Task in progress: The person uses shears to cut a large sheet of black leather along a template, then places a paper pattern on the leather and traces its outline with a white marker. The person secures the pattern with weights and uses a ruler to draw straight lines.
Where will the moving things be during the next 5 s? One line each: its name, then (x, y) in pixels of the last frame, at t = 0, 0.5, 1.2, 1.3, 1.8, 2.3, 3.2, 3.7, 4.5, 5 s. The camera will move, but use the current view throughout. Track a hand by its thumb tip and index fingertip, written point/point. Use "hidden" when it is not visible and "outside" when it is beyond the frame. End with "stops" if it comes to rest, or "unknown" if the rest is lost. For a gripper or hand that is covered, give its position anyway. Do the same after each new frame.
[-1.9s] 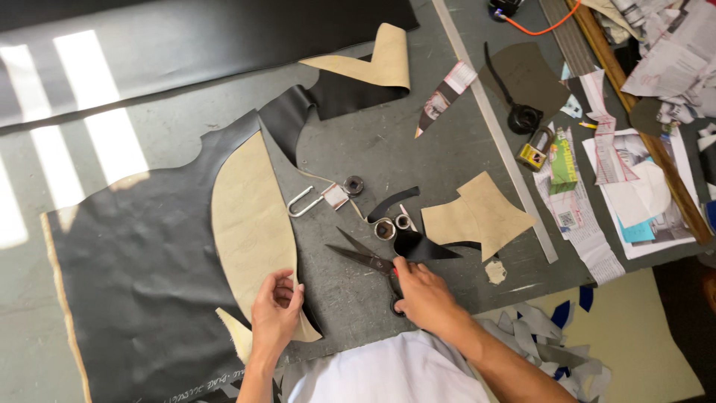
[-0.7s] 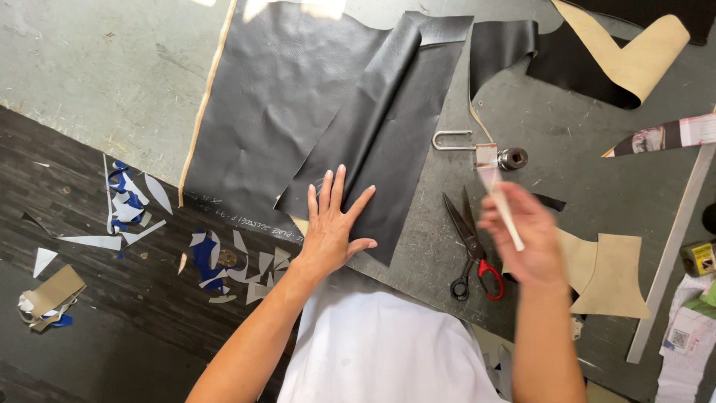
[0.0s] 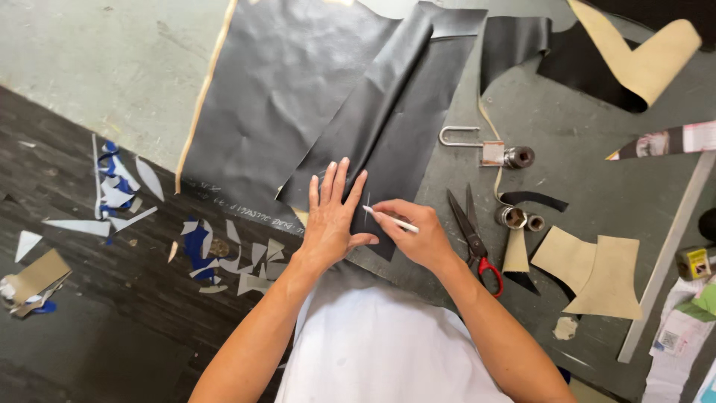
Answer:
white marker pen: (392, 219) (394, 226) (443, 239) (457, 247) (475, 266) (483, 259) outside outside (496, 369) (559, 321)
curved black leather piece with beige back: (397, 140) (398, 136) (394, 139) (392, 140) (404, 134) (407, 126) (472, 364) hidden hidden hidden
large black leather sheet with writing: (274, 98) (274, 98) (274, 98) (274, 98) (274, 98) (274, 98) (274, 98) (274, 98) (314, 88) (298, 84)
left hand: (378, 244)/(363, 172) (375, 243)/(359, 171) (344, 171)/(319, 134) (331, 167)/(303, 131) (365, 182)/(365, 148) (403, 217)/(408, 179) (390, 218)/(408, 209) (345, 105)/(355, 89) (373, 53)/(379, 12) (350, 156)/(354, 124)
right hand: (378, 223)/(375, 215) (382, 217)/(379, 211) (432, 234)/(425, 231) (445, 243)/(437, 242) (469, 256)/(460, 251) (476, 245)/(462, 235) outside outside (476, 341)/(500, 339) (540, 300)/(554, 290)

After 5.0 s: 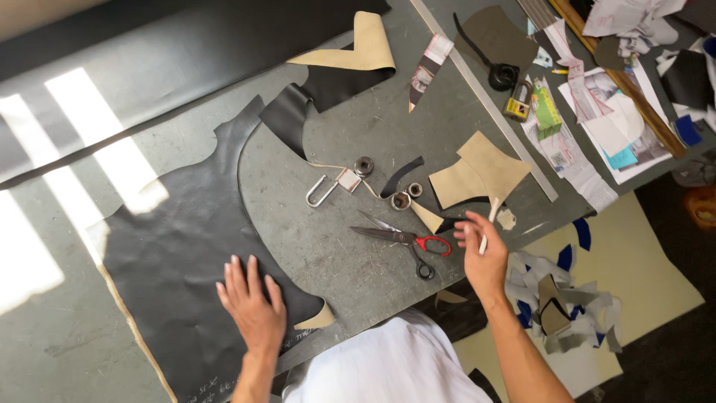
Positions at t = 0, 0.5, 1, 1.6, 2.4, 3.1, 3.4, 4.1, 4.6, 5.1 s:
white marker pen: (489, 226) (426, 87) (376, 172) (367, 260) (379, 274) (524, 191) (540, 183) (574, 109) (483, 82) (247, 150)
pink and dark paper pattern strip: (427, 69) (420, 67) (340, 165) (303, 255) (245, 269) (416, 153) (450, 132) (464, 123) (458, 126) (458, 126)
green and white paper pattern strip: (548, 123) (548, 123) (548, 123) (548, 123) (548, 123) (548, 123) (548, 123) (535, 130) (445, 156) (274, 236)
left hand: (271, 278)/(251, 258) (302, 288)/(273, 270) (326, 262)/(319, 245) (300, 249)/(303, 234) (173, 250)/(168, 249) (369, 116)/(371, 103) (423, 95)/(425, 69) (509, 132)/(494, 112) (451, 205)/(450, 197) (314, 295)/(317, 295)
right hand: (467, 227)/(467, 212) (400, 102)/(402, 75) (361, 199)/(357, 192) (352, 287)/(343, 280) (361, 303)/(357, 295) (500, 206)/(499, 204) (519, 197)/(516, 192) (537, 131)/(542, 114) (455, 113)/(456, 89) (238, 188)/(231, 179)

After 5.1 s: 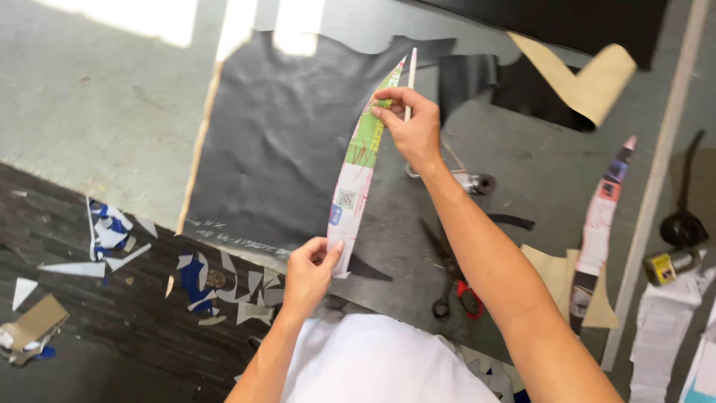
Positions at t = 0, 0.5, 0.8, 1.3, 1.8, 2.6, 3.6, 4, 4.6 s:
white marker pen: (411, 82) (374, 61) (377, 60) (477, 99) (685, 206) outside (616, 325) (670, 370) outside
green and white paper pattern strip: (358, 170) (320, 153) (320, 153) (393, 185) (593, 266) (653, 258) stops
long white newspaper pattern: (658, 341) (658, 341) (658, 341) (658, 341) (658, 341) (646, 339) (558, 279) (582, 247) (590, 252)
newspaper pattern with black advert: hidden hidden hidden hidden hidden (695, 340) (695, 340) (695, 340) (697, 357)
left hand: (340, 244)/(341, 245) (310, 231)/(299, 210) (307, 249)/(300, 219) (338, 288)/(344, 267) (514, 343)/(514, 326) (469, 318)/(475, 304) (570, 264)/(573, 237) (624, 195)/(629, 155) (589, 305)/(610, 289)
right hand: (371, 106)/(374, 93) (330, 80)/(339, 70) (330, 80)/(340, 68) (431, 108)/(438, 95) (648, 192)/(657, 181) (669, 305)/(688, 301) (566, 329)/(601, 299) (627, 349)/(653, 345) (661, 374)/(680, 377)

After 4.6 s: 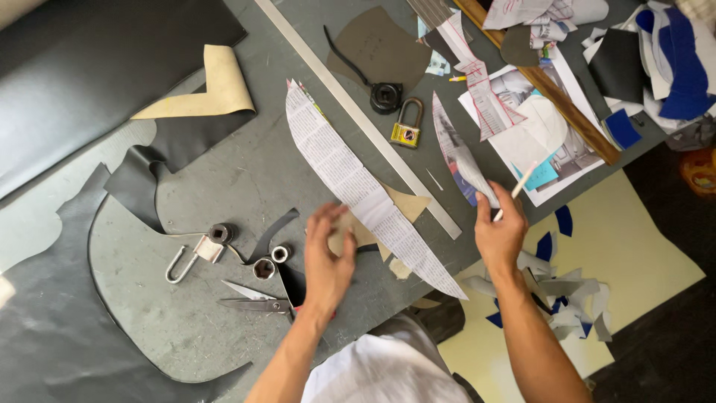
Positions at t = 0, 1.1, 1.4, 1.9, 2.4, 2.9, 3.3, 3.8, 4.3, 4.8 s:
white marker pen: (515, 191) (401, 218) (383, 218) (299, 245) (225, 267) (32, 258) (118, 251) (199, 356) (195, 364) (197, 362)
newspaper pattern with black advert: (468, 168) (325, 251) (308, 253) (246, 290) (121, 371) (77, 370) (17, 386) (76, 346) (74, 345) (80, 341)
left hand: (352, 230)/(349, 206) (341, 247)/(330, 233) (295, 247)/(301, 244) (277, 283)/(270, 272) outside/(94, 398) outside outside/(66, 396) (148, 380)/(111, 332) (147, 382)/(110, 331) (152, 379)/(108, 323)
right hand: (479, 195)/(491, 182) (356, 262)/(369, 213) (355, 249)/(355, 219) (289, 289)/(277, 243) (226, 304)/(209, 282) (59, 286)/(33, 280) (116, 277)/(102, 259) (186, 380)/(180, 361) stops

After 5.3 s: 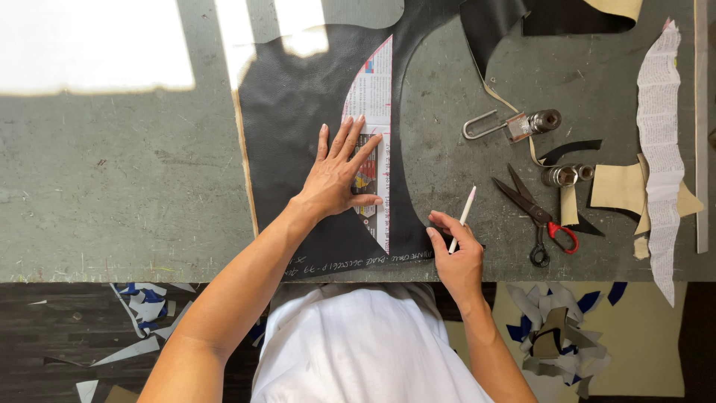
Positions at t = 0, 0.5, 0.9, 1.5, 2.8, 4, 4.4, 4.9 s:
white marker pen: (462, 219) (463, 216) (465, 208) (464, 208) outside outside outside outside
newspaper pattern with black advert: (369, 137) (369, 137) (370, 136) (368, 136) (674, 136) (664, 166) stops
left hand: (381, 210)/(380, 135) (382, 210)/(377, 136) (382, 212)/(378, 135) (382, 207)/(378, 134) (679, 198)/(696, 164) (530, 215)/(522, 202) (556, 215)/(548, 201) (540, 231)/(532, 216)
right hand: (430, 230)/(434, 212) (432, 228)/(435, 210) (433, 219)/(436, 205) (435, 223)/(436, 209) outside outside outside outside

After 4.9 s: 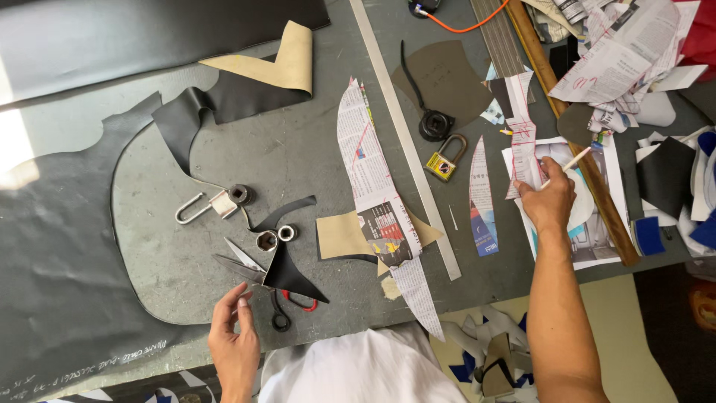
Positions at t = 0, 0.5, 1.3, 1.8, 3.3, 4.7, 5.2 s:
white marker pen: (568, 166) (571, 169) (531, 220) (448, 229) (126, 297) (187, 286) (192, 263)
small blue and white paper pattern: (482, 201) (482, 201) (482, 197) (428, 228) (97, 241) (110, 245) (109, 243)
notched paper pattern with red lines: (521, 134) (515, 143) (512, 147) (512, 147) hidden hidden hidden
left hand: (243, 302)/(244, 287) (251, 286)/(253, 272) (244, 295)/(246, 280) (316, 283)/(326, 268) (109, 218)/(77, 190) (142, 321)/(106, 243) (139, 324)/(105, 245)
right hand: (516, 187)/(545, 160) (524, 187)/(539, 168) (472, 239)/(502, 218) (410, 264)/(417, 255) (116, 332)/(111, 322) (171, 307)/(172, 297) (177, 284)/(178, 274)

